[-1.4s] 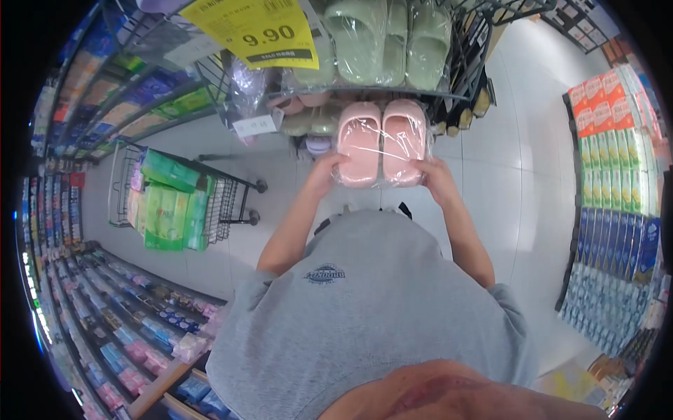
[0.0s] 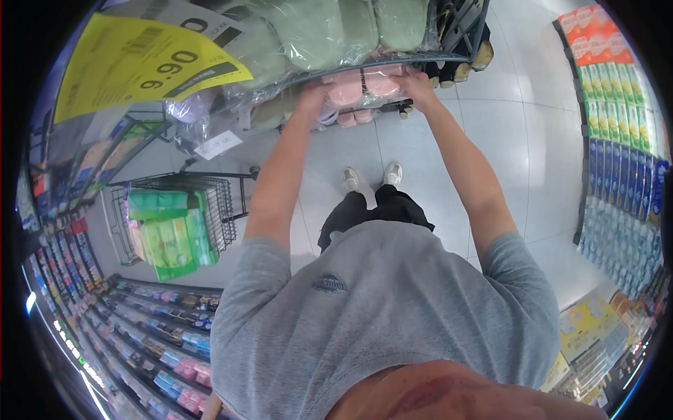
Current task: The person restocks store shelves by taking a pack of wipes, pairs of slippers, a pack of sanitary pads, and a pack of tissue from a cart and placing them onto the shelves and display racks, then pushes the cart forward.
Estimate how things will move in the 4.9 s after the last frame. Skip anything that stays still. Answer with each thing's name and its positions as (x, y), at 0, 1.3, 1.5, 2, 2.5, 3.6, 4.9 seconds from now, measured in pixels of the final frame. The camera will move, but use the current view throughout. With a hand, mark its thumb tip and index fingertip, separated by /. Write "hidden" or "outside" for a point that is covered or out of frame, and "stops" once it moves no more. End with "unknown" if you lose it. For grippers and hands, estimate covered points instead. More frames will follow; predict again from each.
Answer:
pink slippers in plastic wrap: (365, 84) (372, 68) (373, 66) (375, 62) hidden hidden hidden
green slippers in plastic wrap: (368, 106) (368, 106) (379, 85) (379, 87) (376, 86) (389, 101) (386, 90)
left hand: (333, 85)/(332, 79) (346, 67)/(337, 60) (349, 77)/(337, 70) (355, 64)/(337, 53) (344, 53)/(330, 45) (352, 66)/(335, 56) (366, 95)/(356, 86)
right hand: (392, 77)/(392, 73) (396, 56)/(396, 47) (402, 79)/(411, 68) (405, 83)/(416, 89) (409, 90)/(412, 91) (425, 112)/(427, 104) (423, 94)/(422, 93)

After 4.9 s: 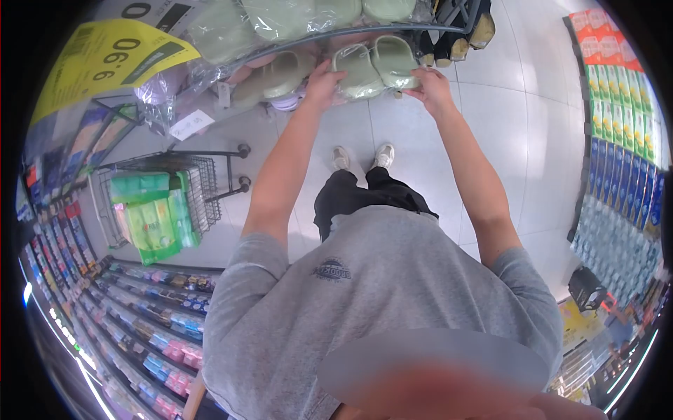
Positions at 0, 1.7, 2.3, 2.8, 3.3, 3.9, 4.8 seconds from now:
green slippers in plastic wrap: (374, 66) (372, 49) stops
left hand: (349, 69)/(341, 60) (320, 198)/(314, 202) (261, 266)/(263, 263) (262, 293)/(265, 292) (211, 288)/(214, 286) (179, 263)/(182, 263) (109, 207)/(109, 202)
right hand: (413, 70)/(414, 70) (426, 191)/(431, 194) (299, 209)/(304, 206) (302, 231)/(309, 232) (215, 219)/(220, 218) (219, 224)/(223, 224) (112, 209)/(118, 199)

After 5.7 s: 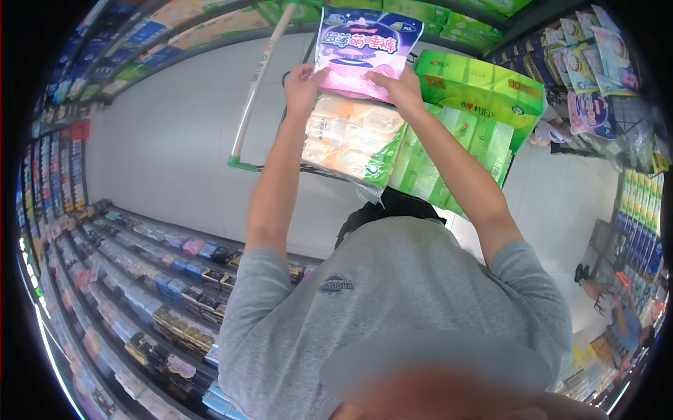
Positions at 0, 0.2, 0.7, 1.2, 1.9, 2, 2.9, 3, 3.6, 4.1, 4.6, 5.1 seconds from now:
pink and navy sanitary pad pack: (366, 52) (360, 69) (422, 142) (519, 199) (565, 219) (568, 212) (593, 147) (593, 143) (598, 125) (599, 116) (612, 113) (614, 120)
left hand: (327, 72)/(317, 67) (318, 98)/(313, 89) (391, 164)/(388, 139) (507, 230)/(508, 203) (569, 241)/(569, 223) (572, 235)/(573, 217) (603, 152)/(600, 139) (606, 149)/(603, 136) (615, 134)/(610, 118) (623, 109)/(616, 103) unknown
right hand: (370, 74)/(386, 66) (383, 107)/(403, 85) (449, 185)/(460, 163) (542, 256)/(548, 235) (583, 262)/(586, 248) (587, 255)/(589, 242) (620, 183)/(619, 174) (621, 178)/(619, 170) (632, 163)/(629, 156) (636, 156)/(633, 149) (647, 146)/(645, 140) (646, 142)/(644, 138)

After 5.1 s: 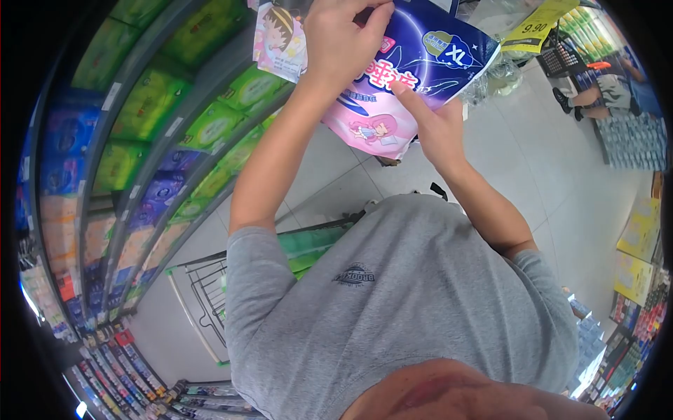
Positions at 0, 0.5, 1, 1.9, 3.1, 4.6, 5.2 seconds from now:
pink and navy sanitary pad pack: (400, 76) (402, 73) (401, 67) (383, 84) (377, 72) stops
wire shopping cart: (216, 299) (216, 299) (216, 299) (216, 299) (216, 299) (216, 299) (290, 358)
left hand: (389, 4)/outside (406, 1)/outside outside (349, 105)/(328, 91) (411, 337)/(409, 339) (355, 338)/(350, 334) (359, 317)/(364, 310)
right hand: (400, 84)/(399, 75) (400, 85)/(398, 75) (401, 81)/(398, 70) (402, 113)/(411, 99) (491, 234)/(492, 235) (382, 284)/(384, 273) (348, 231)/(346, 222)

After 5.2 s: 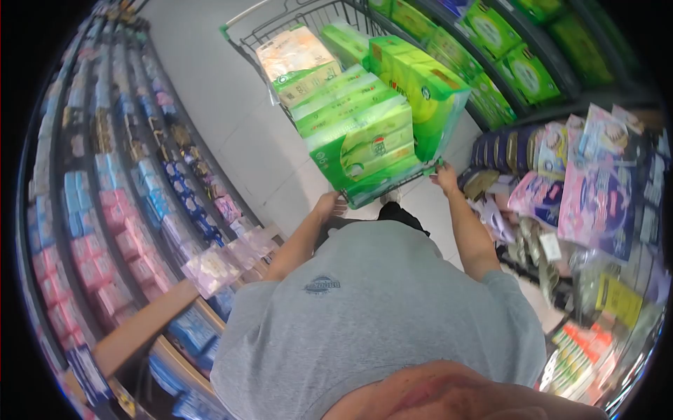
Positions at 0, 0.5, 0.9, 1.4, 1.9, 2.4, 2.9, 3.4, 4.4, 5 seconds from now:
wire shopping cart: (347, 110) (343, 108) (334, 94) (313, 66) (283, 42) (250, 26) (224, 17) (209, 11) outside outside
large green and yellow tissue pack: (423, 89) (423, 89) (423, 89) (423, 89) (423, 89) (423, 89) (423, 89) (423, 89) outside outside
left hand: (339, 190)/(344, 194) (341, 191)/(343, 196) (339, 169)/(342, 174) (306, 134)/(311, 139) (272, 92)/(274, 99) (242, 71)/(244, 76) (216, 61)/(219, 65) (200, 43)/(201, 49) outside outside
right hand: (437, 164)/(440, 161) (436, 157)/(435, 161) (427, 133)/(428, 135) (395, 95)/(398, 100) (353, 53)/(358, 58) (312, 25)/(319, 29) (275, 12)/(283, 15) (258, 2)/(268, 2) outside outside

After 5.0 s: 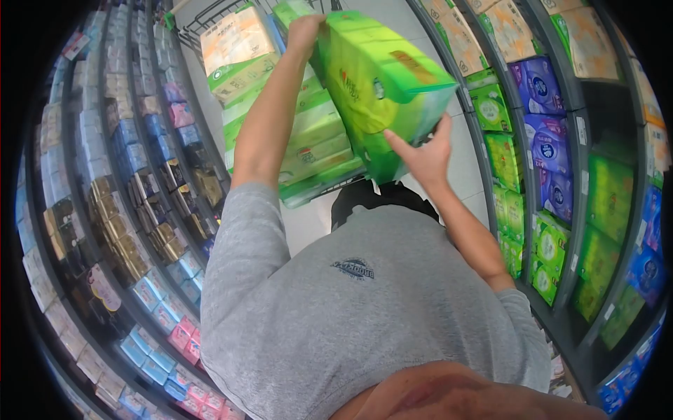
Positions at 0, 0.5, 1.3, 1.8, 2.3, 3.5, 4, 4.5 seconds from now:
large green and yellow tissue pack: (381, 92) (472, 99) (460, 123) (481, 129) (557, 98) hidden hidden hidden
left hand: (324, 16)/(325, 20) (361, 1)/(375, 9) (436, 64)/(442, 74) (476, 71)/(479, 84) (534, 34)/(563, 45) unknown
right hand: (393, 133)/(433, 106) (555, 152)/(532, 134) (499, 163)/(489, 154) (515, 184)/(508, 178) (553, 174)/(573, 198) unknown

